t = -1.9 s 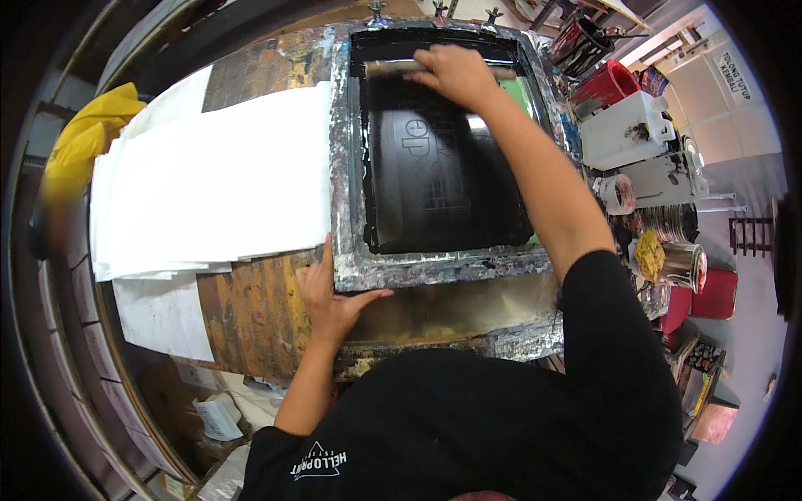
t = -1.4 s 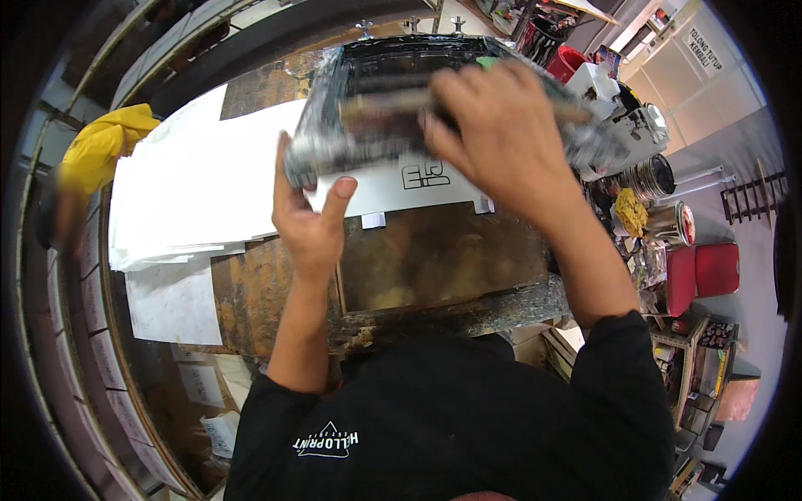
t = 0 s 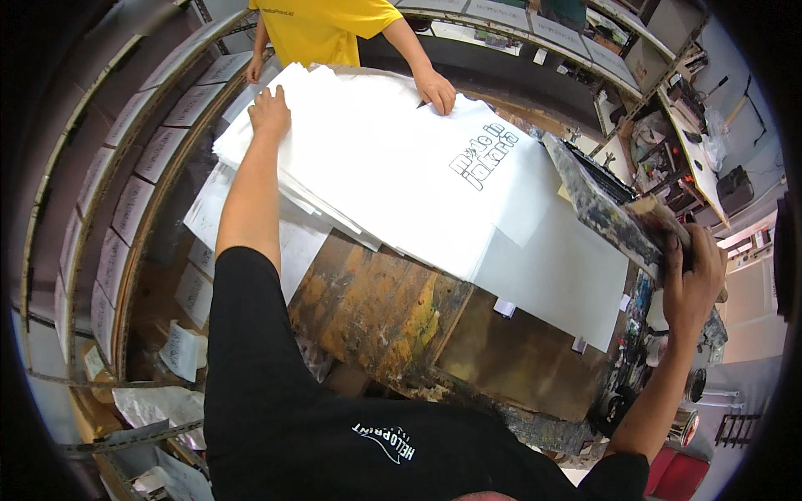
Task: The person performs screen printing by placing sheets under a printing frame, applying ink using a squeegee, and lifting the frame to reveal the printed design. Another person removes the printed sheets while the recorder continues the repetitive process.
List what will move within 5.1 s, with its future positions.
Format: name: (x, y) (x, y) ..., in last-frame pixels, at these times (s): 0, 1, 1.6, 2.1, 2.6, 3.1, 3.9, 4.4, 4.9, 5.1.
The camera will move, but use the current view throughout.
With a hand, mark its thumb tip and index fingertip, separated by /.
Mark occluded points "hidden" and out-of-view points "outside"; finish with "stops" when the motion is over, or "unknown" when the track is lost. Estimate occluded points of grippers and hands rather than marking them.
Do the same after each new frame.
screen printing frame: (608, 200) (620, 214) (675, 230) (686, 239) (672, 227) (658, 237) (666, 233) (672, 222) stops
wooden squeegee: (670, 235) (664, 246) (690, 210) (697, 207) hidden hidden (690, 230) (695, 210) (692, 213) hidden
bunch of white sheets: (363, 169) (383, 174) (260, 11) (498, 199) (538, 254) (545, 253) (552, 259) (547, 267) (552, 269) (553, 271)
left hand: (285, 108)/(278, 92) (294, 101)/(286, 91) outside (446, 104)/(426, 92) (484, 196)/(469, 191) (498, 205)/(480, 193) (528, 202)/(523, 162) (556, 208)/(550, 181) (588, 226)/(585, 204) (595, 231)/(594, 208)
right hand: (673, 240)/(687, 227) (666, 247)/(684, 239) (677, 186)/(679, 207) (686, 175)/(685, 205) (681, 171)/(688, 215) (678, 184)/(684, 214) (676, 189)/(685, 219) (682, 186)/(690, 213) (682, 181)/(691, 214) (681, 174)/(694, 218)

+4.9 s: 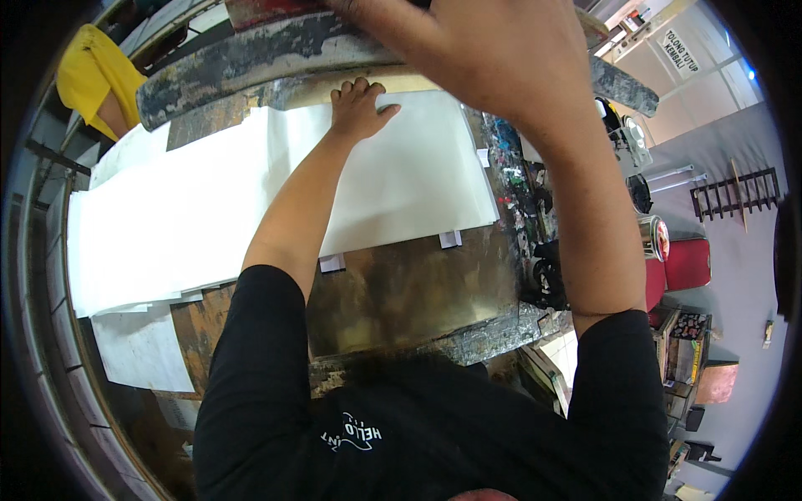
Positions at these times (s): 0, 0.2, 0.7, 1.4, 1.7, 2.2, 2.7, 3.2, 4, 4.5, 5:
screen printing frame: (382, 38) (380, 44) (386, 45) (386, 64) (384, 61) (366, 84) (385, 87) (382, 82) (383, 41) (403, 165) (388, 167)
wooden squeegee: (407, 6) hidden hidden hidden hidden hidden hidden hidden hidden (417, 232) (392, 173)
left hand: (396, 107)/(382, 87) (409, 107)/(394, 85) (463, 171)/(462, 137) (460, 120)/(442, 85) (429, 101)/(414, 83) (420, 112)/(403, 89) (308, 257)/(306, 233) (323, 245)/(318, 220) (381, 99)/(361, 76) (345, 286)/(291, 241) (348, 306)/(291, 259)
right hand: outside/(420, 9) outside/(427, 10) outside/(417, 14) outside/(440, 24) outside/(433, 29) (338, 3)/(438, 44) (332, 4)/(413, 26) (332, 11)/(409, 31) outside/(412, 4) (396, 254)/(392, 226) (376, 190)/(371, 166)

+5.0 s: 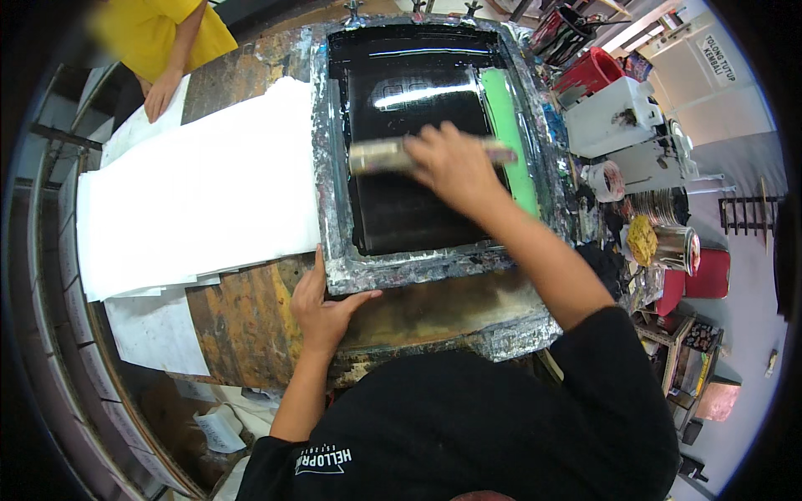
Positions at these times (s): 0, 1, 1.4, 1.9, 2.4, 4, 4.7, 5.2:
screen printing frame: (429, 148) (473, 140) (476, 72) (501, 88) (505, 64) (439, 152) (433, 145) (471, 134)
wooden squeegee: (432, 154) (490, 174) (493, 17) (520, 17) outside (452, 254) (416, 52) (494, 184)
white sheet: hidden (431, 261) (431, 163) (437, 183) (253, 251) (253, 251) hidden hidden
white sheet: hidden hidden hidden (452, 279) (444, 169) hidden hidden (425, 266)
left hand: (376, 294)/(318, 243) (304, 243)/(259, 197) (395, 263)/(336, 220) (297, 176)/(256, 157) (465, 211)/(455, 173) (383, 290)/(319, 241) (373, 293)/(309, 249) (331, 245)/(266, 203)
right hand: (414, 172)/(410, 145) (448, 192)/(476, 146) outside/(497, 30) outside/(498, 7) outside/(508, 17) (435, 275)/(425, 247) (385, 63)/(393, 49) (442, 204)/(480, 162)

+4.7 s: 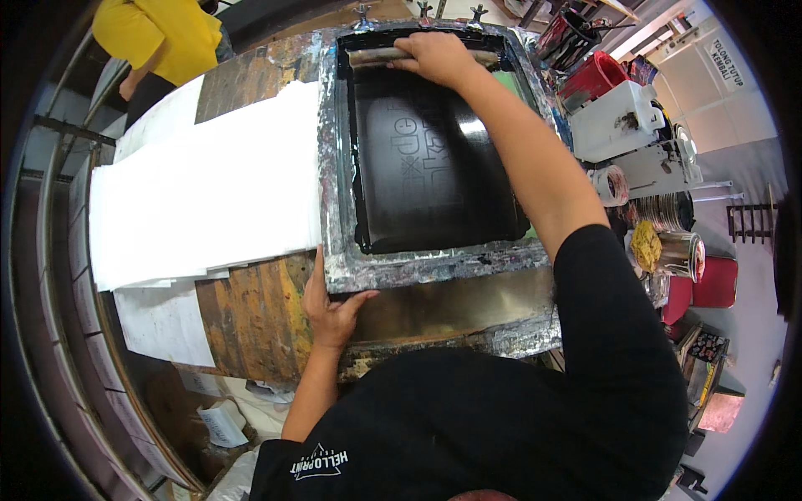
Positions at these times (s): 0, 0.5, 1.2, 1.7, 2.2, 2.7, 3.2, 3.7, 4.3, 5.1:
screen printing frame: (439, 148) (468, 137) (440, 27) (485, 77) (504, 35) (454, 47) (448, 150) (438, 145) (457, 151) (433, 55)
wooden squeegee: (424, 56) (489, 185) (499, 111) (504, 30) (481, 155) (467, 215) (458, 246) (428, 85) (480, 230) outside
white sheet: hidden (422, 263) (416, 147) (226, 186) (226, 186) (226, 186) hidden hidden hidden hidden
white sheet: hidden hidden (419, 228) (432, 173) (430, 159) (428, 169) hidden hidden hidden (414, 176)
left hand: (377, 291)/(316, 247) (335, 241)/(275, 200) (374, 196)/(332, 165) (422, 223)/(418, 181) (475, 207)/(470, 176) (486, 211)/(469, 170) (379, 280)/(324, 231) (377, 295)/(322, 243) (362, 268)/(295, 219) (419, 230)/(352, 192)
right hand: (393, 67)/(401, 53) (439, 203)/(476, 164) outside outside outside/(510, 18) outside (432, 261)/(435, 237) (399, 99)/(408, 84) (449, 245)/(462, 214) outside/(514, 12)

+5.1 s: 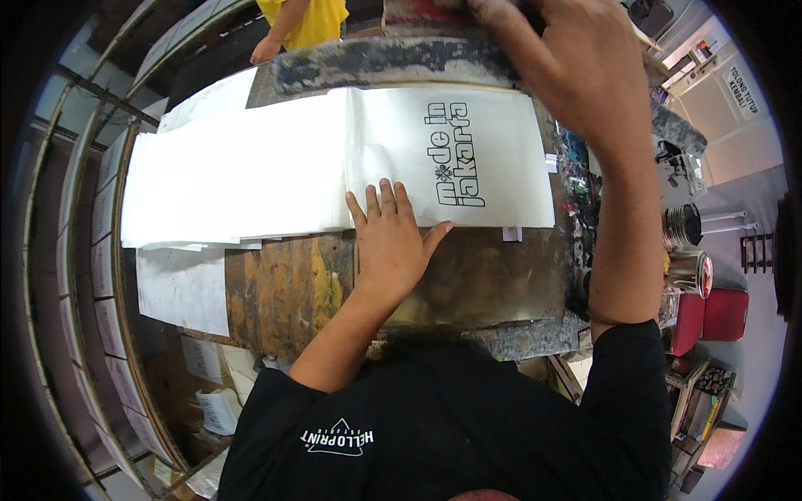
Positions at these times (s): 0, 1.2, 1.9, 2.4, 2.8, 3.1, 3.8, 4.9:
screen printing frame: (470, 60) (502, 55) (486, 66) (473, 148) (462, 152) (466, 156) (482, 138) (490, 82)
wooden squeegee: (508, 19) hidden hidden (474, 174) (457, 77) (464, 150) (502, 186) (512, 52)
white sheet: (449, 157) (332, 140) (332, 140) (332, 140) (332, 140) hidden hidden hidden
white sheet: hidden (461, 162) (447, 164) hidden hidden hidden (431, 235) (431, 235)
left hand: (446, 222)/(389, 183) (489, 224)/(489, 195) (505, 221)/(496, 181) (412, 268)/(356, 210) (410, 280)/(359, 224) (407, 277)/(357, 220) (393, 216)/(331, 172) (375, 178)/(356, 151)
right hand: outside/(528, 33) outside/(519, 21) outside/(508, 18) (466, 185)/(455, 163) (438, 84)/(435, 70) (442, 161)/(445, 143) (458, 199)/(481, 178) (454, 23)/(498, 53)

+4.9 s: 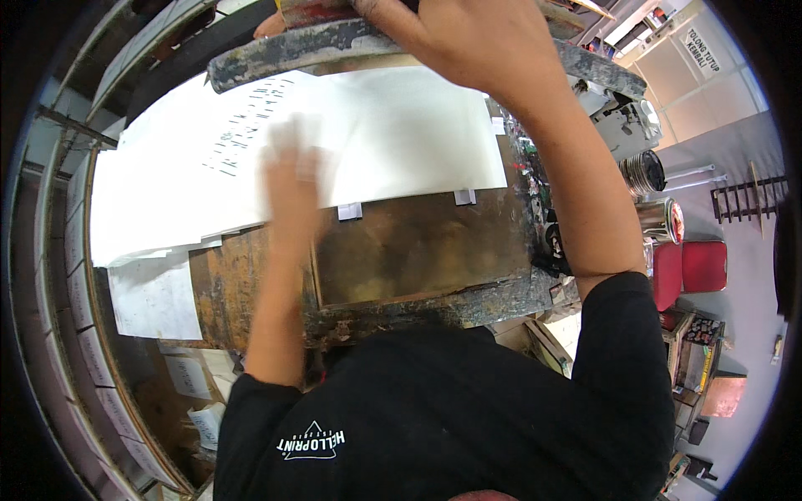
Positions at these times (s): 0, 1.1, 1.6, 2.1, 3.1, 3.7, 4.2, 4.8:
screen printing frame: (407, 40) (416, 26) (394, 15) (410, 89) (424, 121) (427, 53) (381, 11) (414, 28)
wooden squeegee: (426, 10) (429, 0) (429, 45) (428, 83) (408, 105) (449, 35) outside outside
white sheet: (407, 135) (400, 129) (402, 135) (393, 159) (393, 159) (393, 159) (368, 80) (256, 120)
white sheet: hidden hidden hidden hidden hidden hidden (403, 175) (409, 134)
left hand: (322, 158)/(301, 136) (439, 159)/(433, 142) (458, 183)/(452, 155) (340, 161)/(308, 136) (363, 250)/(308, 206) (379, 214)/(322, 175) (352, 146)/(307, 127) (441, 182)/(439, 155)
right hand: outside/(416, 15) outside/(427, 4) outside (379, 85)/(412, 63) (379, 119)/(391, 106) (378, 44)/(424, 20) outside outside

